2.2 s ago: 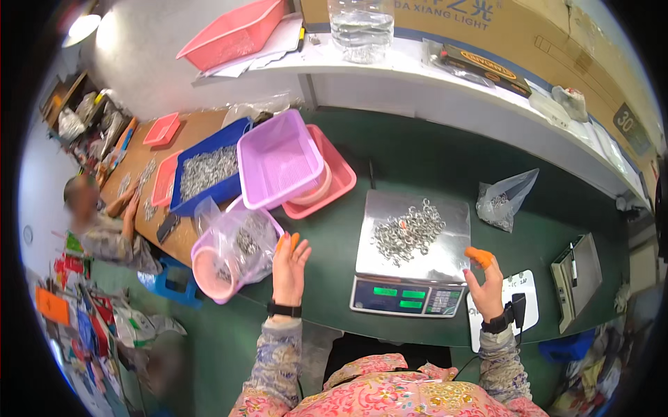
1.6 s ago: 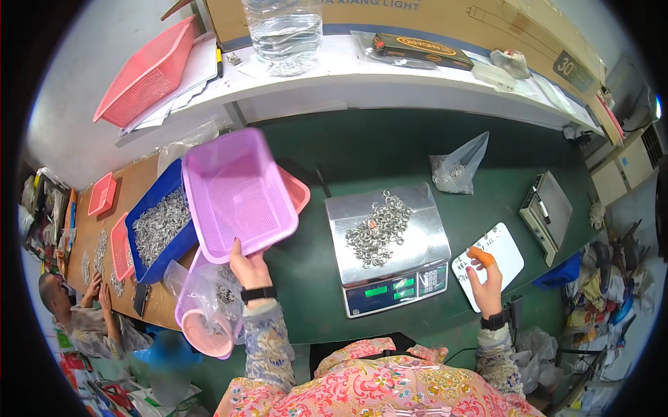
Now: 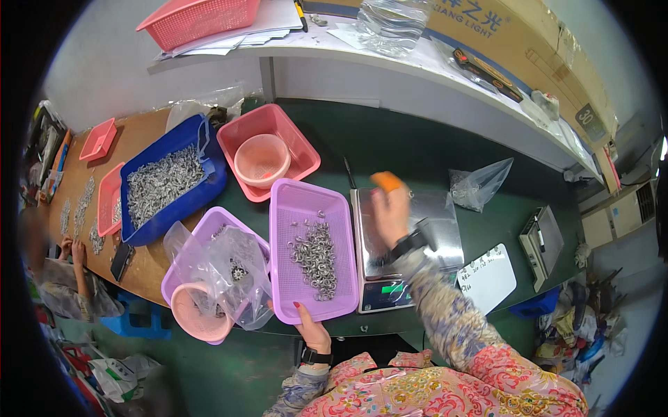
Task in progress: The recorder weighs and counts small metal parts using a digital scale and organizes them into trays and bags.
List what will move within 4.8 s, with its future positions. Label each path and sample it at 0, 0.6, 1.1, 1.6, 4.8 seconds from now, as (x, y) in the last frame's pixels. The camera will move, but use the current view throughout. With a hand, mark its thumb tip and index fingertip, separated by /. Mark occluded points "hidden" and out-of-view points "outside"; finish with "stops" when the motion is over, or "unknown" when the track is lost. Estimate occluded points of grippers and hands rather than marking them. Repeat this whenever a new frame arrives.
purple plastic basket: (313, 250) (316, 252) (334, 359) outside hidden
pile of small metal parts: (315, 259) (321, 260) (355, 357) outside hidden
left hand: (295, 306)/(285, 296) (297, 306)/(287, 295) outside/(310, 399) outside unknown
right hand: (372, 198)/(376, 182) (378, 241)/(375, 217) (476, 280)/(461, 260) (376, 368)/(370, 363) (301, 302)/(296, 304)

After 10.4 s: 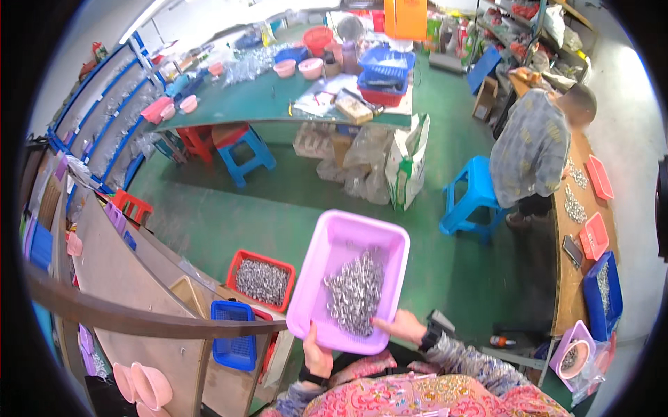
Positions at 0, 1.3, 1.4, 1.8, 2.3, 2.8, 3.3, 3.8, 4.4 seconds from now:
purple plastic basket: (350, 281) (254, 149) (253, 133) (257, 105) (249, 94) (249, 94) hidden hidden hidden
pile of small metal parts: (355, 292) (261, 153) (259, 137) (261, 108) (244, 99) (244, 99) hidden hidden hidden
shiny metal ring fitting: hidden hidden hidden hidden hidden (158, 126) (121, 134) (114, 133) (113, 133)
left hand: (312, 324)/(318, 314) (228, 186)/(232, 186) (219, 183)/(224, 182) (199, 166)/(204, 166) (179, 183)/(184, 183) (135, 181)/(138, 179) (118, 177)/(121, 178) (103, 168)/(106, 168) (110, 139)/(112, 139)
right hand: (376, 321)/(381, 323) (276, 143)/(277, 149) (272, 130)/(273, 136) (266, 105)/(267, 109) (240, 96)/(244, 99) (160, 124)/(159, 125) (120, 134)/(120, 138) (113, 133)/(112, 135) (113, 132)/(114, 132)

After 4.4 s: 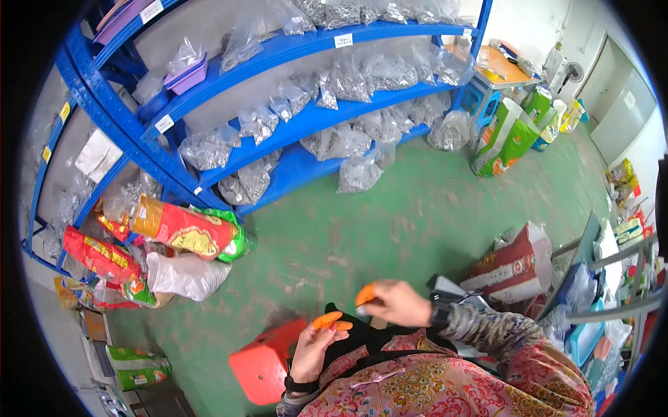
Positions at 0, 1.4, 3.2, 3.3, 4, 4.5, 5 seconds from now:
shiny metal ring fitting: (362, 310) (428, 106) hidden hidden hidden hidden hidden
left hand: (330, 325)/(337, 315) (391, 103)/(394, 108) (373, 95)/(376, 100) (376, 95)/(379, 101) (451, 151)/(451, 157) (443, 186)/(446, 189) (439, 182)/(443, 184)
right hand: (365, 308)/(364, 299) (429, 106)/(429, 103) (397, 99)/(393, 100) (399, 102)/(395, 103) (452, 147)/(448, 147) (447, 179)/(443, 180) (443, 170)/(439, 172)

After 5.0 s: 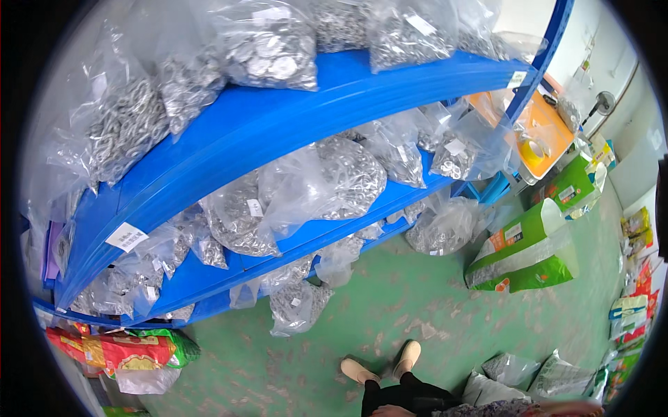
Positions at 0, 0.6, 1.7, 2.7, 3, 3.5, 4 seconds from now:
left hand: outside outside (407, 402)/(413, 394) (393, 416)/(398, 409) outside/(395, 408) outside/(392, 416) outside/(397, 412)
right hand: outside (357, 265)/(359, 255) (403, 156)/(400, 150) (350, 126)/(354, 120) (272, 158)/(270, 149) (289, 142)/(291, 134) (291, 167)/(293, 169)

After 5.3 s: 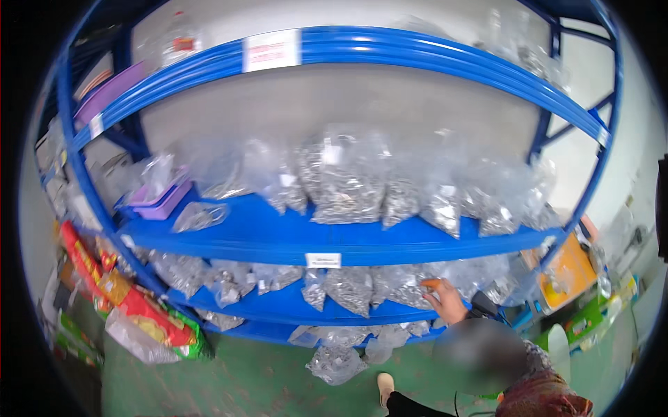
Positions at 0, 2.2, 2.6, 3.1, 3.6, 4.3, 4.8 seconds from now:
right hand: (421, 297)/(420, 287) (391, 257)/(392, 255) (360, 273)/(359, 271) (402, 285)/(401, 281) (436, 255)/(434, 251) (433, 240)/(430, 243) (409, 228)/(410, 230)

